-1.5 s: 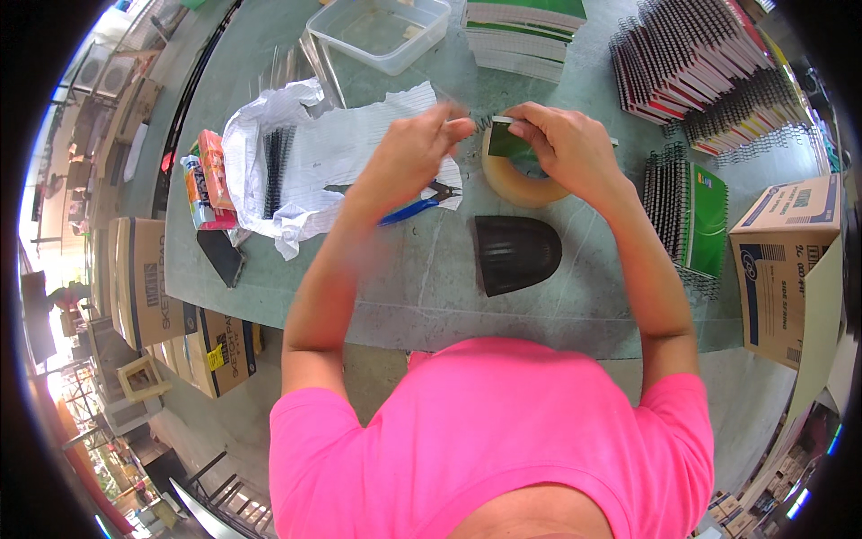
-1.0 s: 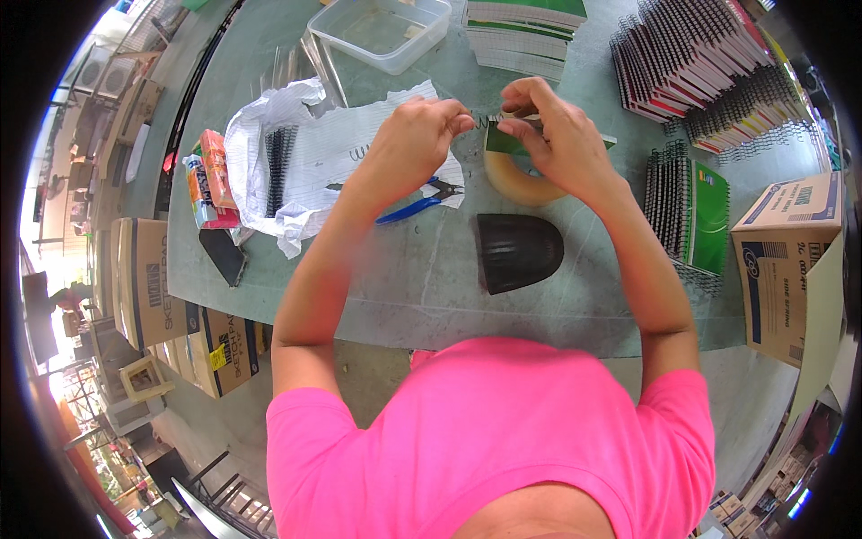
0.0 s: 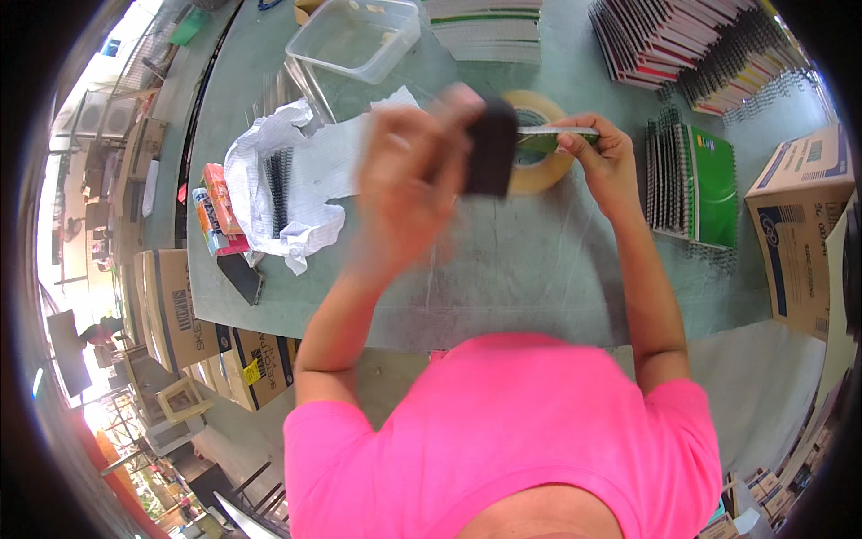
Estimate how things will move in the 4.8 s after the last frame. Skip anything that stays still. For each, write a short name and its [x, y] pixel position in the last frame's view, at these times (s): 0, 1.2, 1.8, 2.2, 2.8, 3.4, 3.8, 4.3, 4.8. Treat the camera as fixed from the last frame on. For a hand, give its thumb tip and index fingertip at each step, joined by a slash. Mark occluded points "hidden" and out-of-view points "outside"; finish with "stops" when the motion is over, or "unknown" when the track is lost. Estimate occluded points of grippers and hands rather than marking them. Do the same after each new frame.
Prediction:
green notebook: [536, 137] [525, 144] [527, 140] [524, 139] [515, 145] [521, 138] [562, 149] [540, 146] [548, 141]
black spiral coil: hidden [464, 140] [446, 133] [439, 133] [440, 144] [458, 130] [398, 133] [488, 142] [482, 139]
black rounded rubber pad: [480, 148] [510, 241] [510, 241] [510, 241] [515, 253] [512, 186] [521, 147] [516, 243] [516, 243]
left hand: [473, 171]/[499, 142] [509, 149]/[514, 126] [507, 144]/[504, 119] [499, 135]/[493, 127] [514, 240]/[519, 203] [493, 168]/[508, 133] [507, 149]/[525, 117] [531, 150]/[537, 129] [526, 140]/[525, 123]
right hand: [556, 137]/[550, 128] [538, 157]/[533, 135] [538, 155]/[527, 130] [537, 154]/[525, 131] [542, 151]/[530, 138] [555, 133]/[536, 127] [580, 125]/[538, 130] [551, 158]/[552, 137] [557, 146]/[547, 126]

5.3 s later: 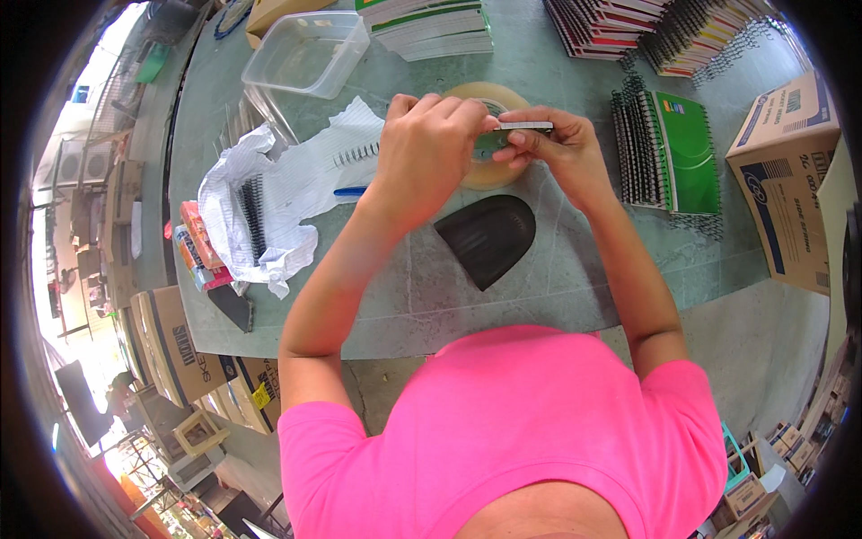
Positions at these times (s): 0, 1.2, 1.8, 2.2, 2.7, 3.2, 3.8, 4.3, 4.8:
green notebook: [496, 136] [487, 130] [500, 129] [491, 135] [491, 131] [494, 130] [504, 124] [513, 133] [416, 134]
black spiral coil: [424, 137] [434, 129] [426, 130] [432, 140] [440, 133] [445, 130] [455, 120] stops
left hand: [486, 136]/[478, 122] [460, 132]/[462, 110] [479, 136]/[472, 124] [459, 142]/[465, 117] [475, 136]/[472, 105] [485, 136]/[474, 106] [509, 123]/[496, 106] [510, 129]/[522, 100] [520, 117]/[518, 101]
right hand: [512, 135]/[498, 117] [497, 137]/[489, 122] [506, 136]/[495, 119] [497, 136]/[490, 118] [499, 138]/[488, 116] [510, 132]/[496, 114] [523, 125]/[513, 116] [531, 128]/[525, 110] [531, 128]/[528, 111]

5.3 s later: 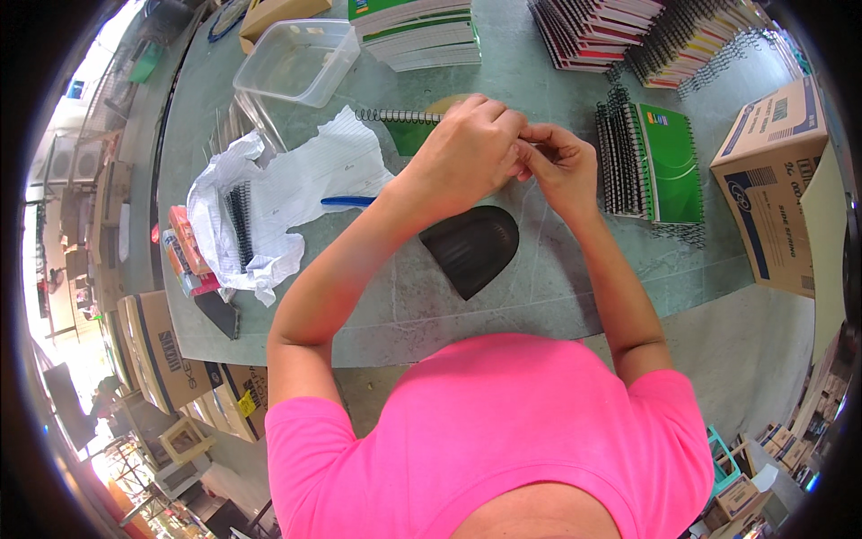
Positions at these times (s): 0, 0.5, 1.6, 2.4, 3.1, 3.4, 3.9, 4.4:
green notebook: [418, 135] [512, 169] [665, 146] [671, 159] stops
black spiral coil: [434, 119] [433, 157] [636, 139] [647, 160] stops
green notebook: [399, 5] [399, 5] outside outside [481, 129] [449, 131] [460, 135] [444, 144]
black spiral coil: hidden hidden hidden hidden hidden hidden [247, 195] [282, 169]
left hand: [509, 144]/[517, 130] [530, 176]/[533, 141] [395, 15]/outside outside [449, 150]/[458, 141] [260, 203]/[245, 203] [266, 197]/[255, 202] [300, 164]/[281, 131]
right hand: [513, 146]/[510, 134] [523, 182]/[503, 132] [633, 210]/[652, 164] [539, 179]/[525, 158] [484, 122]/[479, 109] [458, 139]/[468, 123] [456, 134]/[468, 131] [430, 132]/[441, 125]

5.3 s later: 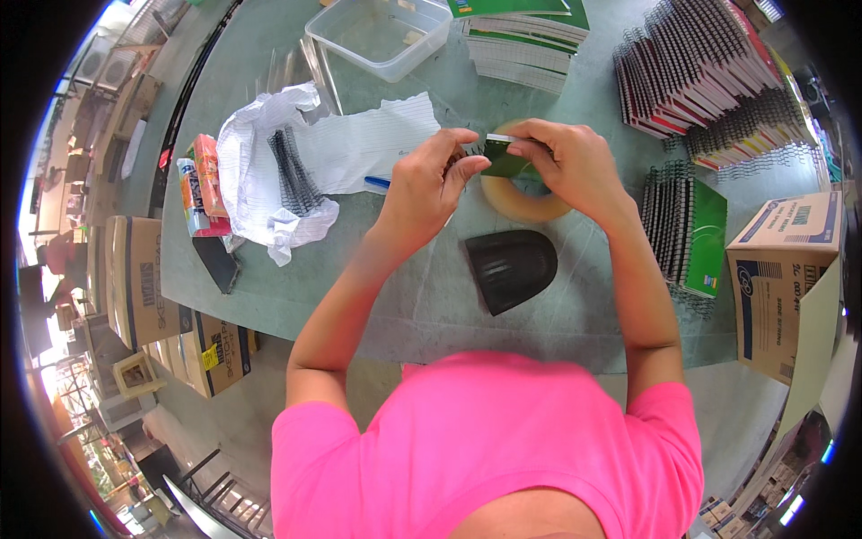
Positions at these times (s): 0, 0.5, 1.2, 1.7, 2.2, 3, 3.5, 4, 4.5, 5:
black rounded rubber pad: [510, 269] [510, 269] [510, 269] [458, 134] [487, 160] [536, 185] [500, 295] stops
green notebook: [519, 155] [519, 160] [539, 164] [543, 167] [544, 173] [576, 176] [524, 163] stops
black spiral coil: [461, 151] [468, 142] [427, 144] [484, 152] [534, 163] [416, 151] [489, 141] [494, 138] [488, 141] [487, 141]
left hand: [481, 157]/[468, 149] [482, 142]/[470, 133] [486, 166]/[476, 147] [479, 198]/[501, 161] [481, 164]/[504, 128] [532, 196]/[552, 168] [621, 485]/[668, 484] [648, 511]/[683, 514] [605, 513]/[641, 521] [616, 522]/[647, 528]
right hand: [514, 146]/[508, 135] [516, 154]/[507, 145] [508, 154]/[513, 133] [567, 159]/[559, 154] [561, 168]/[554, 164] [592, 156]/[560, 145] [583, 157]/[556, 156] [587, 154]/[560, 153] [584, 155]/[557, 153] [555, 169]/[554, 156]

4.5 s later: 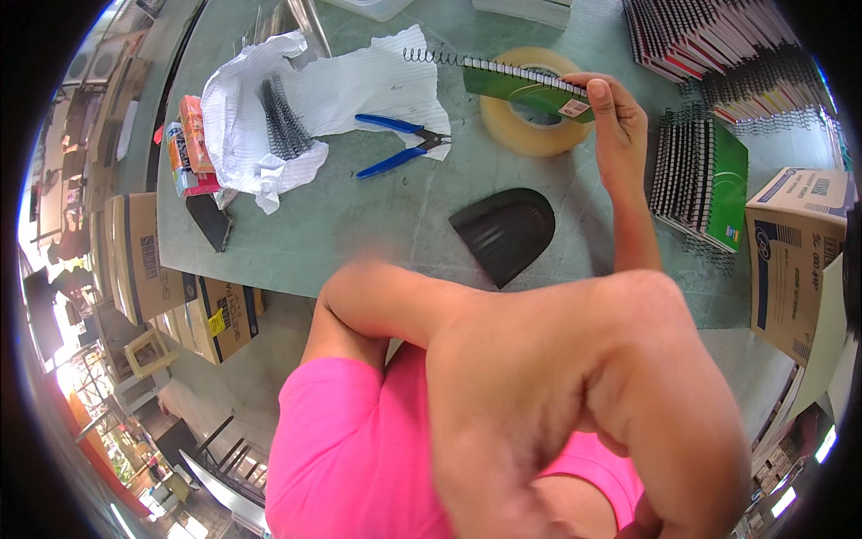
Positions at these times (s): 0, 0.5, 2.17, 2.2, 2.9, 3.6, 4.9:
green notebook: [528, 90] [529, 87] [560, 111] [561, 110] [488, 86] [500, 87] [724, 193]
black spiral coil: [488, 65] [487, 66] [525, 81] [525, 81] [524, 80] [522, 80] [702, 176]
left hand: [617, 491]/[656, 504] [628, 501]/[661, 512] [574, 99]/[570, 71] [574, 101]/[569, 72] [599, 120]/[607, 103] [584, 123]/[601, 109] [706, 167]/[698, 147]
right hand: [595, 79]/[565, 80] [563, 95]/[562, 83] [572, 113]/[561, 99] [572, 112]/[562, 99] [577, 119]/[564, 109] [570, 128]/[566, 119] [727, 219]/[738, 191]

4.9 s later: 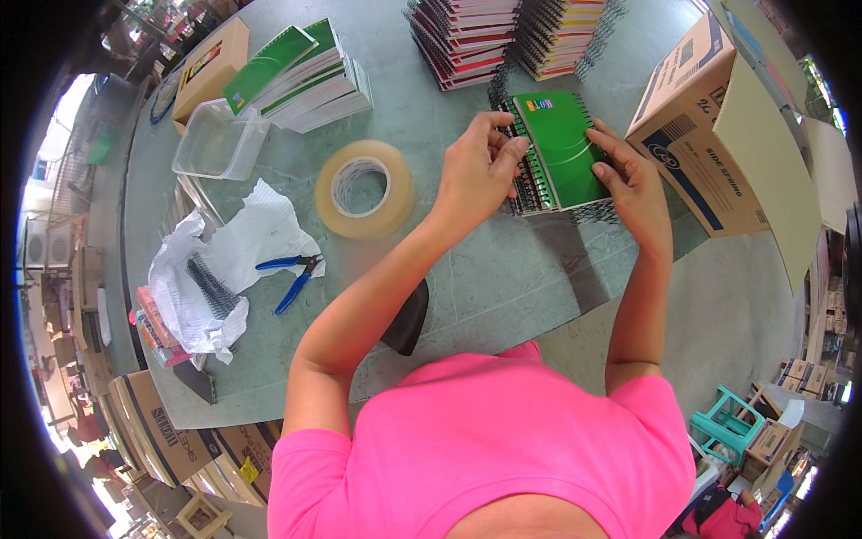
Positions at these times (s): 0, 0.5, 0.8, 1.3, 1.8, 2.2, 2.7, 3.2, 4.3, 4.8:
black rounded rubber pad: [407, 318] [407, 318] [407, 318] [407, 318] [407, 318] [407, 318] [407, 318] [407, 318] [308, 234] [314, 238]
green notebook: [269, 67] [280, 59] [393, 69] [378, 168] [362, 161] [371, 166] [371, 168] [368, 176] [380, 168] [389, 176]
black spiral coil: hidden hidden hidden [225, 288] [238, 267] [253, 244] [286, 202] [277, 206] hidden [255, 233]
left hand: [526, 141]/[515, 127] [262, 99]/[253, 73] [311, 150]/[319, 129] [207, 264]/[200, 270] [282, 234]/[268, 185] [314, 226]/[299, 184] [292, 209]/[284, 205] [296, 210]/[285, 196] [309, 237]/[302, 204] [299, 224]/[292, 197]
right hand: [591, 166]/[586, 132] [538, 197]/[535, 151] [411, 121]/[410, 89] [357, 178]/[358, 159] [339, 172]/[340, 159] [328, 188]/[335, 179] [318, 194]/[320, 180] [300, 188]/[301, 174] [366, 159]/[361, 149] [376, 169]/[371, 162]

